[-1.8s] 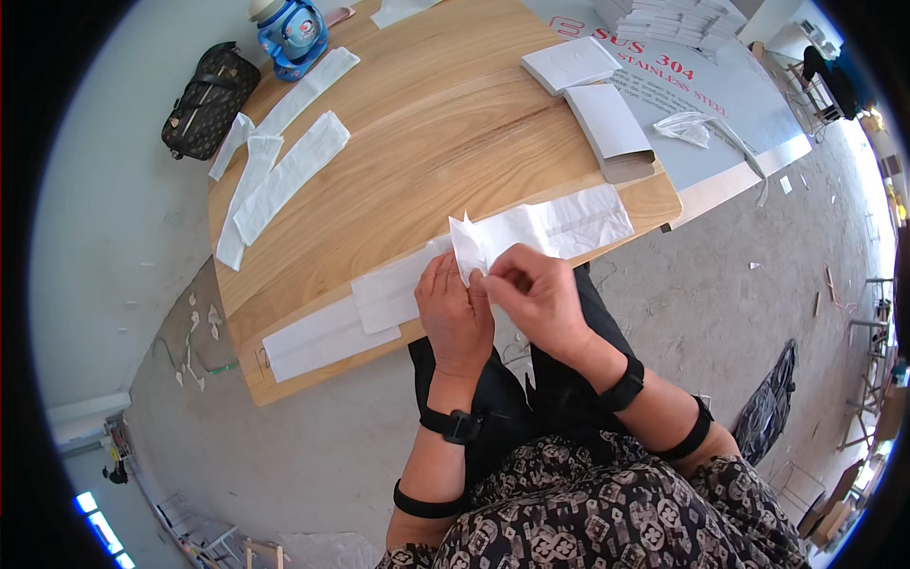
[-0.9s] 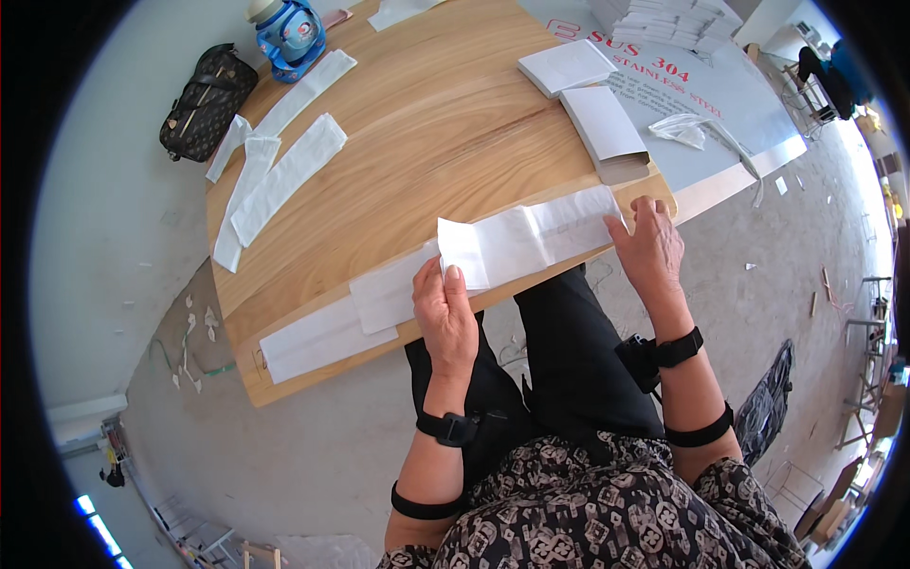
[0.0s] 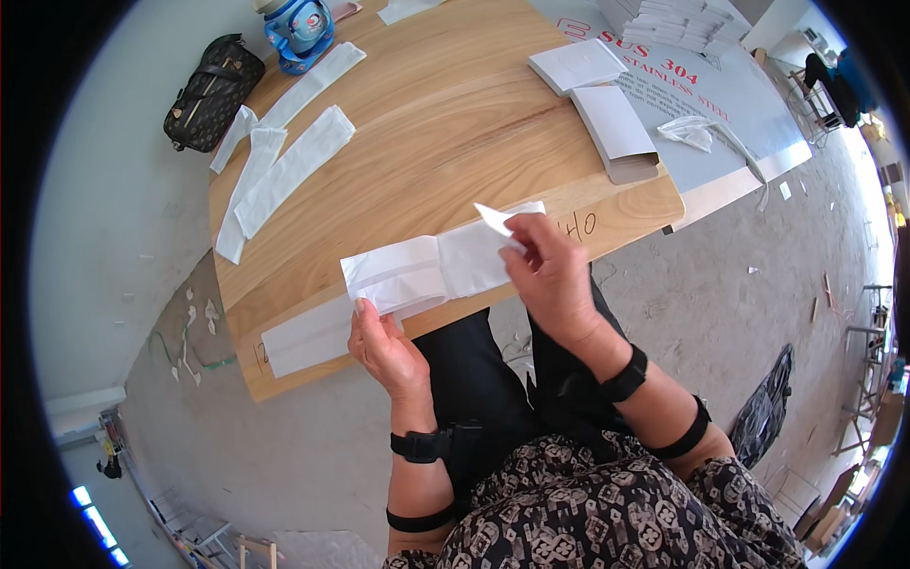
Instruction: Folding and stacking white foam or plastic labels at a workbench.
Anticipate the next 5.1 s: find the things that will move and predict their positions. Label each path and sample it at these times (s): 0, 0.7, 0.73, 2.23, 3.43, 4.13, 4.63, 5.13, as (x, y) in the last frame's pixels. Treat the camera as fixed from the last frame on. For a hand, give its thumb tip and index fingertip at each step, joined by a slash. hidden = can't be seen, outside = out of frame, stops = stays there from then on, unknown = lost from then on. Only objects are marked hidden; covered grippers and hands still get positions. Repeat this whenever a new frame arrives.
left hand: (356, 302)/(375, 281) (356, 302)/(376, 281) (356, 302)/(376, 281) (521, 274)/(487, 244) (520, 286)/(500, 252) (521, 290)/(508, 252) (518, 291)/(491, 249) (500, 299)/(494, 252)
right hand: (509, 253)/(512, 227) (472, 294)/(469, 269) (472, 296)/(469, 271) (535, 238)/(542, 242) (544, 242)/(550, 250) (545, 242)/(552, 249) (535, 249)/(542, 253) (509, 295)/(506, 246)

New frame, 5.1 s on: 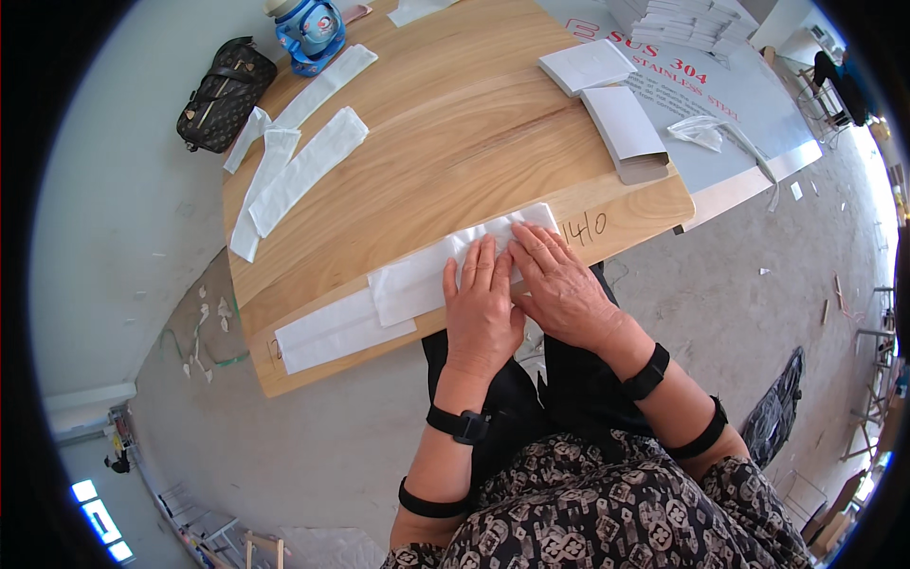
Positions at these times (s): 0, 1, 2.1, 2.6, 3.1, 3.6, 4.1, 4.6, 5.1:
bundle of white plastic strips: (464, 260) (464, 259) (492, 251) (478, 257) (472, 257) (465, 266) (465, 260) (473, 259) (464, 263)
left hand: (512, 298)/(507, 251) (397, 267)/(373, 231) (481, 299)/(468, 263) (418, 281)/(418, 284) (461, 281)/(435, 261) (389, 303)/(365, 284) (504, 290)/(497, 261) (463, 275)/(458, 271) (384, 303)/(375, 297)
right hand: (521, 294)/(519, 245) (526, 316)/(517, 247) (507, 241)/(505, 254) (501, 242)/(501, 256) (482, 265)/(481, 270) (554, 243)/(567, 236) (547, 243)/(555, 248) (518, 255)/(522, 254) (476, 274)/(489, 264)

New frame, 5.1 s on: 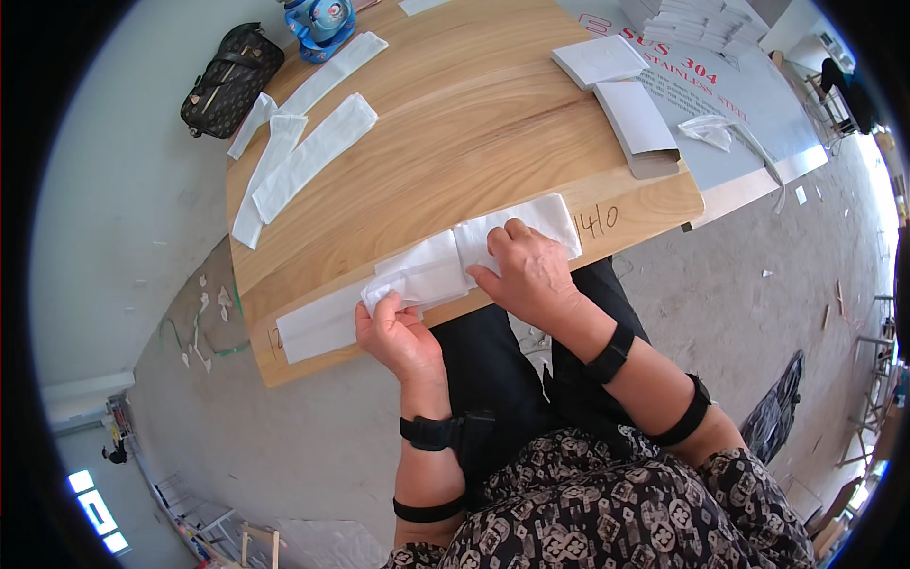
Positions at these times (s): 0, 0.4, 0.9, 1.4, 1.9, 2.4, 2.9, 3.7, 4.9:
bundle of white plastic strips: (472, 253) (471, 254) (502, 245) (511, 239) (505, 245) (496, 245) (499, 247) (503, 244) (505, 239)
left hand: (389, 292)/(380, 285) (390, 288)/(384, 278) (386, 286)/(378, 272) (382, 289)/(373, 271) (350, 292)/(334, 272) (474, 288)/(467, 264) (382, 295)/(369, 249) (383, 291)/(386, 272) (388, 274)/(374, 256)
right hand: (484, 265)/(497, 255) (510, 240)/(519, 245) (626, 211)/(625, 222) (640, 207)/(650, 202) (566, 257)/(568, 241) (501, 239)/(530, 229) (526, 304)/(522, 288) (540, 279)/(544, 272) (522, 284)/(517, 277)

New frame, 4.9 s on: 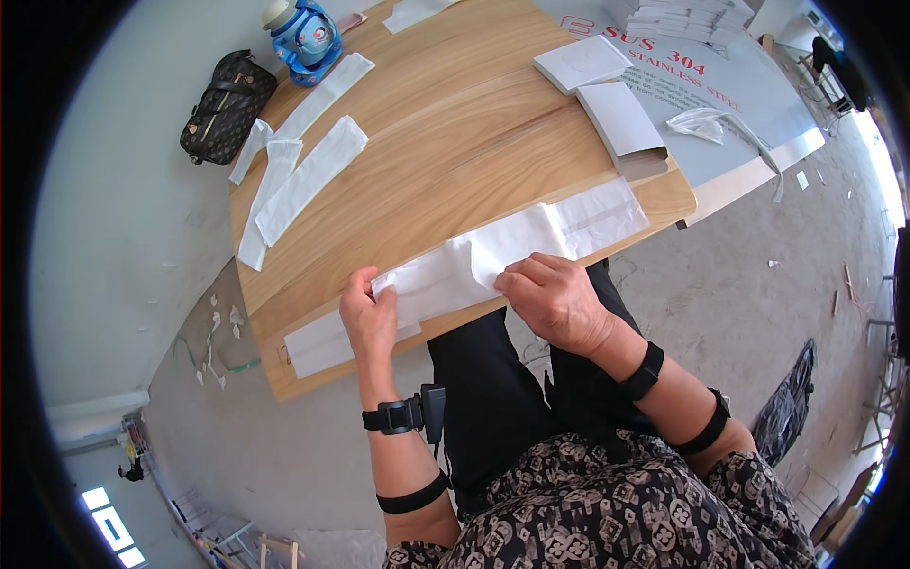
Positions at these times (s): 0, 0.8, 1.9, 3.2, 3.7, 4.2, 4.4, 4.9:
bundle of white plastic strips: (498, 250) (499, 251) (509, 246) (466, 264) (471, 256) (471, 260) (472, 259) (489, 256)
left hand: (389, 290)/(375, 273) (396, 294)/(379, 272) (452, 270)/(457, 257) (392, 296)/(387, 274) (472, 289)/(458, 261) (484, 325)/(492, 292) (461, 315)/(465, 282) (428, 305)/(424, 279)
right hand: (514, 294)/(507, 287) (535, 258)/(543, 257) (624, 212)/(638, 205) (483, 280)/(489, 269) (450, 280)/(478, 274) (450, 284)/(490, 243) (482, 259)/(485, 250) (577, 218)/(571, 224)

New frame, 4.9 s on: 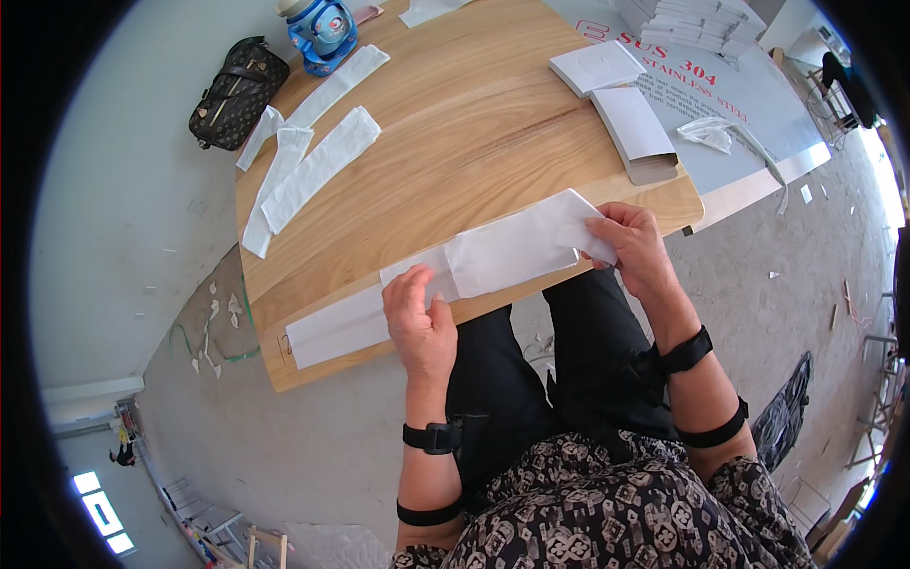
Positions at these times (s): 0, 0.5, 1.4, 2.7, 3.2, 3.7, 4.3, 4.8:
bundle of white plastic strips: (498, 252) (504, 250) (520, 246) (534, 230) (535, 231) (534, 232) (544, 233) (550, 230)
left hand: (434, 299)/(431, 273) (501, 293)/(486, 260) (498, 296)/(487, 261) (474, 246)/(455, 220) (469, 262)/(465, 241) (469, 282)/(468, 255) (540, 288)/(521, 231) (563, 305)/(560, 245)
right hand: (587, 218)/(581, 224) (602, 216)/(597, 222) (638, 232)/(646, 208) (499, 305)/(508, 253) (520, 243)/(532, 253) (526, 240)/(532, 245) (553, 251)/(560, 261) (638, 215)/(660, 213)

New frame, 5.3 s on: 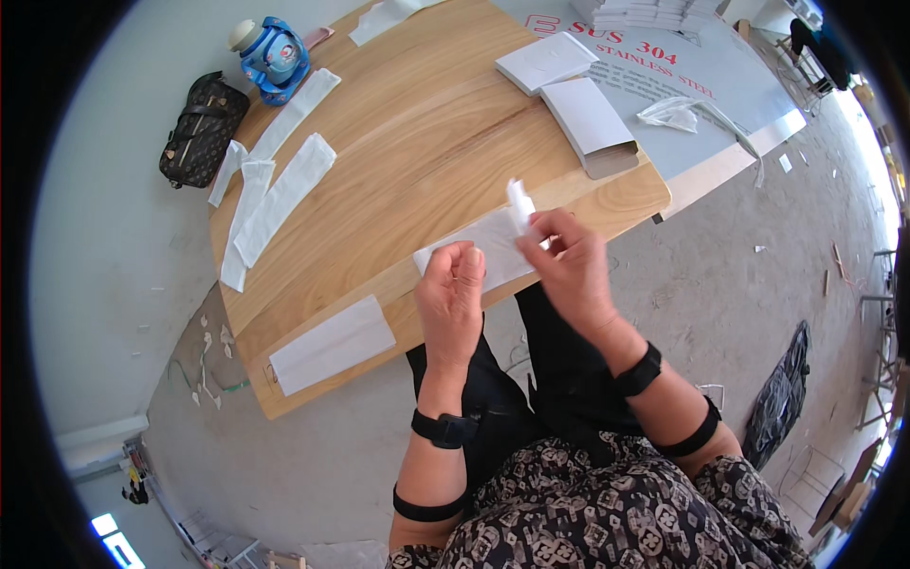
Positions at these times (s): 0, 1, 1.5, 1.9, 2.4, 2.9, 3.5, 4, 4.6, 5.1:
bundle of white plastic strips: (491, 245) (479, 245) (480, 246) (481, 246) (479, 254) (474, 259) (472, 253) (479, 259) (491, 278) (487, 307)
left hand: (479, 251)/(476, 247) (473, 252)/(477, 257) (461, 255)/(467, 257) (469, 245)/(472, 257) (433, 263)/(438, 272) (433, 273)/(434, 282) (521, 306)/(481, 244) (504, 312)/(458, 248) (466, 310)/(466, 281) (454, 320)/(427, 287)
right hand: (525, 242)/(534, 237) (489, 261)/(496, 253) (508, 235)/(507, 247) (499, 268)/(494, 266) (544, 251)/(542, 237) (507, 302)/(507, 234) (505, 320)/(490, 237) (525, 313)/(497, 237) (540, 279)/(523, 263) (514, 288)/(524, 280)

